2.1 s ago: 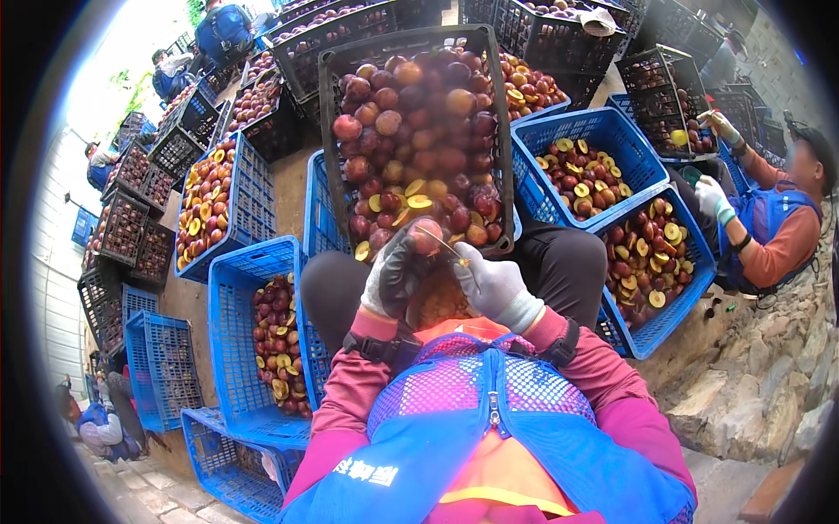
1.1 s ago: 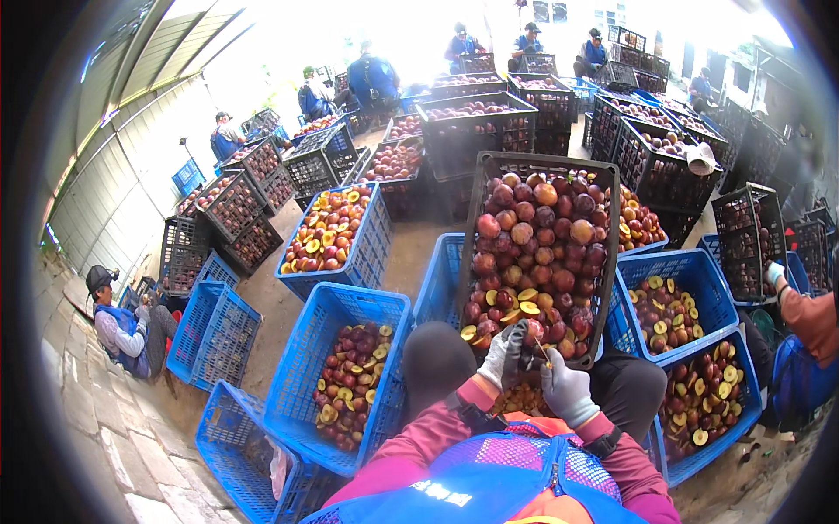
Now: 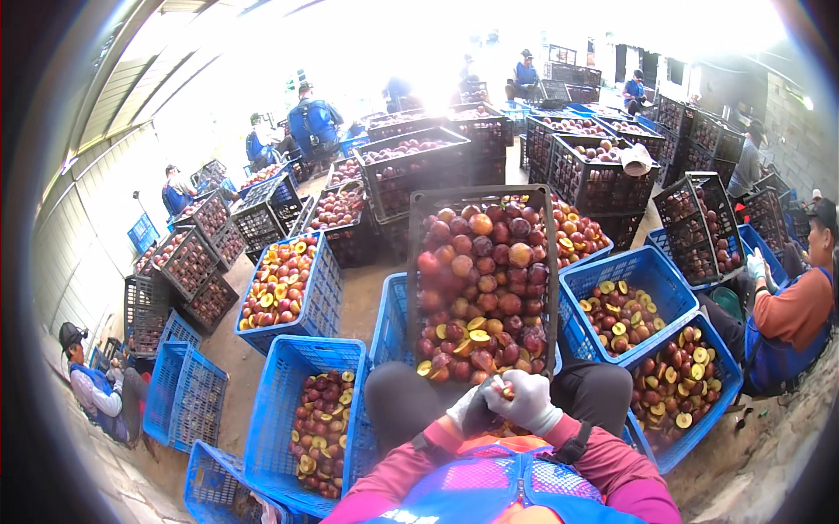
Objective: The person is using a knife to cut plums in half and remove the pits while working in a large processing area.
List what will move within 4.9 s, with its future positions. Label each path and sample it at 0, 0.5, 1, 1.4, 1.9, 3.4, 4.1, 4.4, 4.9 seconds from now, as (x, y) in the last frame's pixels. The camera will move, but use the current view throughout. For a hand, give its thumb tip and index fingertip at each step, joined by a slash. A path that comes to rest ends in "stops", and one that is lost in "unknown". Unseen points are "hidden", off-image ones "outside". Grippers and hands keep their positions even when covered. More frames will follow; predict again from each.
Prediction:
curved knife with red handle: (498, 376) (476, 408) (536, 334) (576, 361) (583, 368) (521, 351) (512, 364) (535, 364) (514, 376)
red plum: (501, 393) (491, 409) (483, 381) (338, 346) hidden hidden hidden hidden hidden
reddish-purple plum: hidden hidden hidden hidden hidden (502, 363) (499, 374) (481, 352) (495, 361)
left hand: (507, 411)/(513, 394) (503, 419)/(506, 398) (498, 387)/(496, 371) (341, 344)/(341, 344) (528, 330)/(534, 319) (502, 375)/(510, 352) (507, 390)/(497, 356) (489, 363)/(481, 336) (500, 372)/(496, 349)
right hand: (489, 389)/(504, 382) (487, 412)/(496, 402) (526, 340)/(516, 340) (575, 349)/(559, 356) (584, 361)/(568, 368) (524, 356)/(517, 347) (513, 372)/(519, 361) (531, 376)/(534, 363) (513, 390)/(515, 385)

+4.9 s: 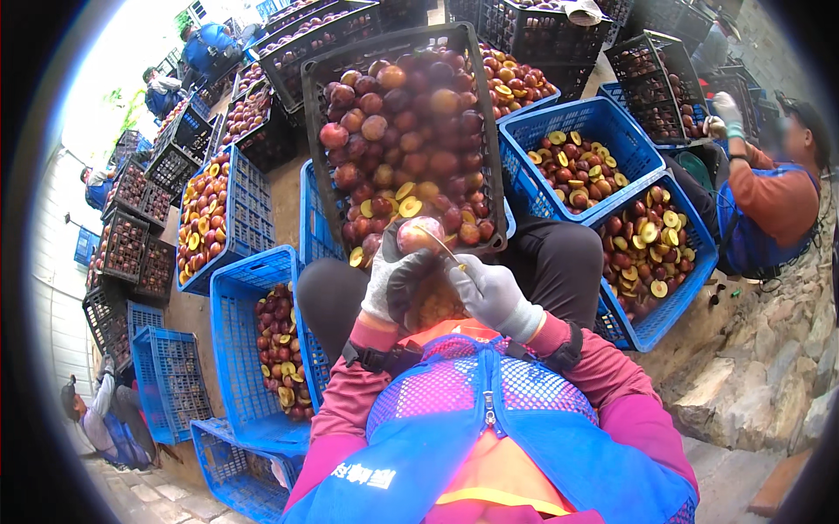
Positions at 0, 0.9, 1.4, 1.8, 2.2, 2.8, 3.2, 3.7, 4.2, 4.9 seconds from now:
curved knife with red handle: (450, 254) (444, 260) (445, 266) (446, 271) (456, 215) (414, 227) (405, 239) (495, 155) (553, 211) (560, 210)
reddish-purple plum: (419, 237) (421, 241) (430, 259) (424, 248) (436, 250) (405, 246) (399, 250) (282, 271) hidden hidden
left hand: (429, 253)/(419, 221) (430, 242)/(415, 226) (410, 240)/(440, 263) (404, 239)/(426, 245) (423, 241)/(427, 232) (395, 236)/(424, 245) (419, 278)/(422, 250) (282, 270)/(281, 266) (485, 303)/(484, 294) (487, 222)/(483, 195)
right hand: (452, 273)/(453, 265) (443, 277)/(455, 273) (446, 293)/(449, 274) (448, 287)/(449, 271) (434, 232)/(440, 235) (392, 246)/(410, 241) (386, 248)/(398, 232) (475, 159)/(484, 170) (548, 193)/(534, 201) (560, 198)/(541, 204)

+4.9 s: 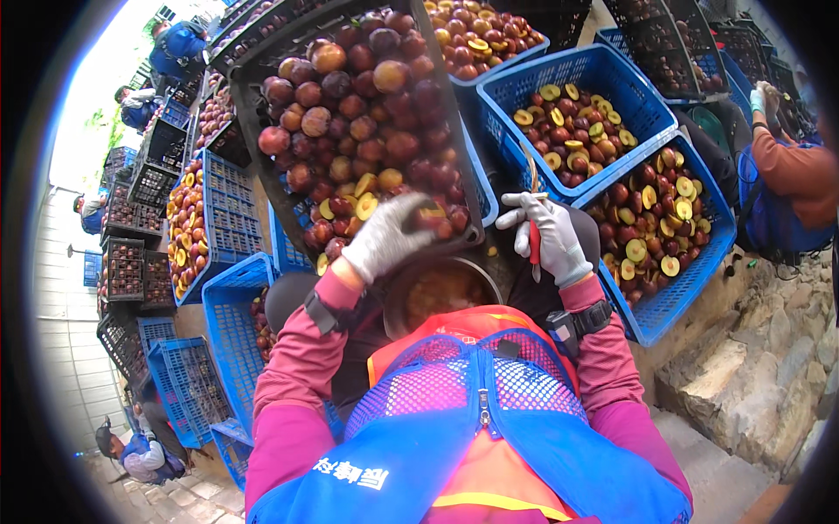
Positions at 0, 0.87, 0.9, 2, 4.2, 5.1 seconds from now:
curved knife with red handle: (534, 210) (448, 207) (432, 216) (398, 273) (384, 291) (391, 252)
red-orange plum: hidden (366, 199) (362, 215) (365, 302) (354, 277) (358, 288)
left hand: (435, 239)/(429, 202) (339, 197)/(367, 177) (332, 218)/(362, 195) (371, 320)/(385, 287) (350, 279)/(348, 261) (349, 295)/(359, 270)
right hand: (531, 195)/(510, 201) (452, 220)/(428, 218) (435, 223)/(411, 220) (399, 288)/(406, 272) (386, 309)/(400, 305) (369, 281)/(381, 262)

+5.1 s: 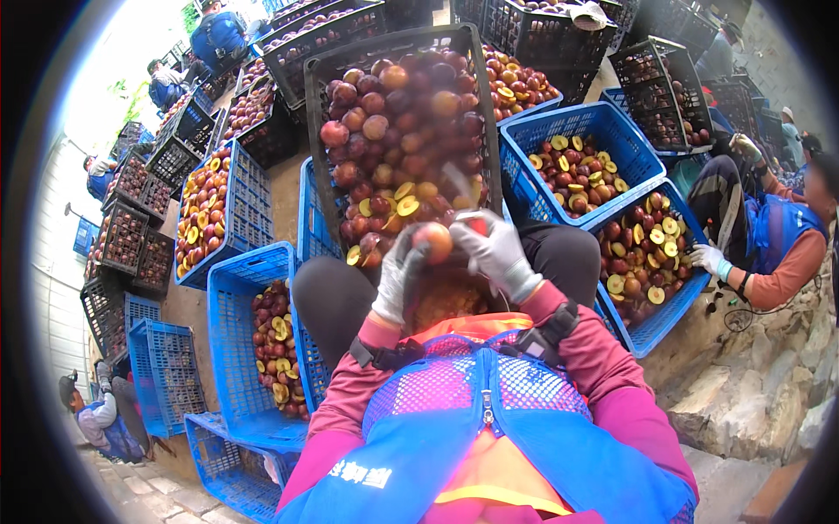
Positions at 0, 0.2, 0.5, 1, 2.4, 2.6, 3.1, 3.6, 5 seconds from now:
curved knife with red handle: (472, 212) (457, 234) (438, 229) (426, 220) (540, 214) (504, 196) (449, 225) (434, 246) (452, 235)
red-orange plum: (431, 242) (438, 254) (429, 252) (403, 257) hidden hidden hidden hidden hidden
dark purple plum: hidden hidden hidden hidden (467, 163) (458, 204) (432, 244) (426, 259) (435, 255)
left hand: (426, 243)/(431, 230) (434, 251)/(435, 241) (413, 243)/(428, 252) (421, 283)/(417, 249) (469, 164)/(471, 151) (451, 206)/(463, 192) (450, 255)/(429, 226) (438, 274)/(427, 244) (439, 263)/(444, 243)
right hand: (454, 228)/(456, 224) (436, 245)/(437, 248) (413, 252)/(430, 242) (409, 224)/(410, 233) (546, 201)/(528, 195) (504, 202)/(486, 187) (454, 236)/(440, 221) (432, 256)/(435, 236) (456, 239)/(453, 236)

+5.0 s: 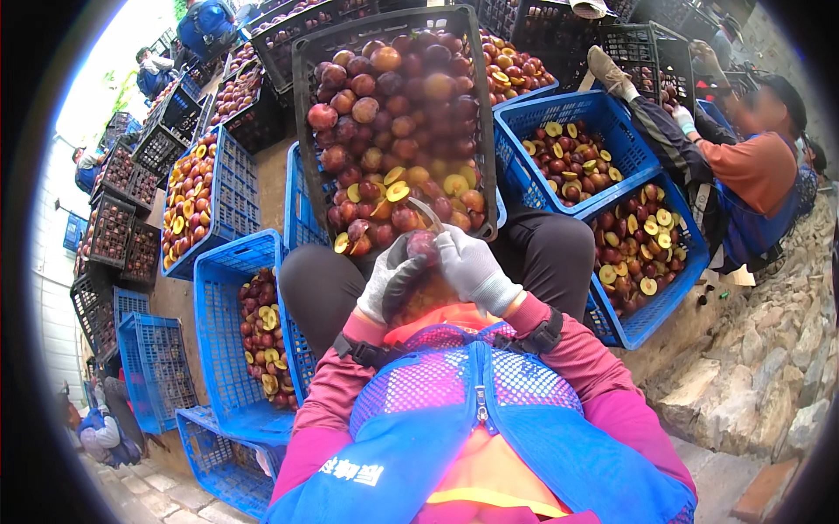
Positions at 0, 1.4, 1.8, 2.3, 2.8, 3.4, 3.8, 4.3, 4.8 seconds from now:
curved knife with red handle: (439, 228) (409, 246) (407, 255) (405, 253) (448, 233) (439, 234) (453, 211) (472, 197) (511, 199)
dark purple plum: (422, 249) (381, 234) (384, 238) (378, 232) (381, 226) (423, 250) (412, 245) hidden hidden
left hand: (427, 258)/(431, 236) (366, 242)/(384, 223) (371, 229)/(388, 224) (358, 223)/(377, 239) (369, 205)/(407, 217) (426, 237)/(446, 232) (395, 231)/(419, 248) (387, 161)/(406, 168) (257, 238)/(238, 226)
right hand: (444, 232)/(440, 229) (410, 262)/(412, 244) (411, 269)/(416, 254) (414, 265)/(413, 239) (443, 255)/(453, 224) (415, 243)/(436, 228) (433, 203)/(425, 218) (461, 165)/(454, 186) (503, 180)/(488, 192)

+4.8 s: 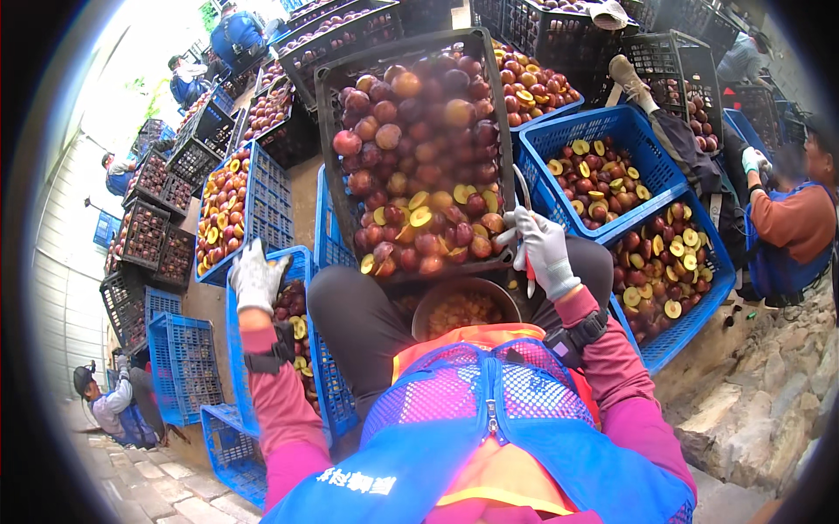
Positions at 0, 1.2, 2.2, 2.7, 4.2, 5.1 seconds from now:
curved knife with red handle: (528, 229) (521, 250) (518, 217) (460, 226) (453, 256) (447, 276)
red and yellow plum: hidden hidden (452, 188) (437, 249) (429, 242) (430, 252)
left hand: (288, 253)/(271, 240) (457, 196)/(460, 181) (441, 179)/(459, 177) (421, 247)/(449, 234) (405, 238)/(433, 228) (423, 250)/(424, 244)
right hand: (520, 211)/(506, 221) (516, 243)/(505, 251) (521, 221)/(505, 213) (462, 243)/(461, 215) (453, 272)/(454, 254) (450, 292)/(454, 269)

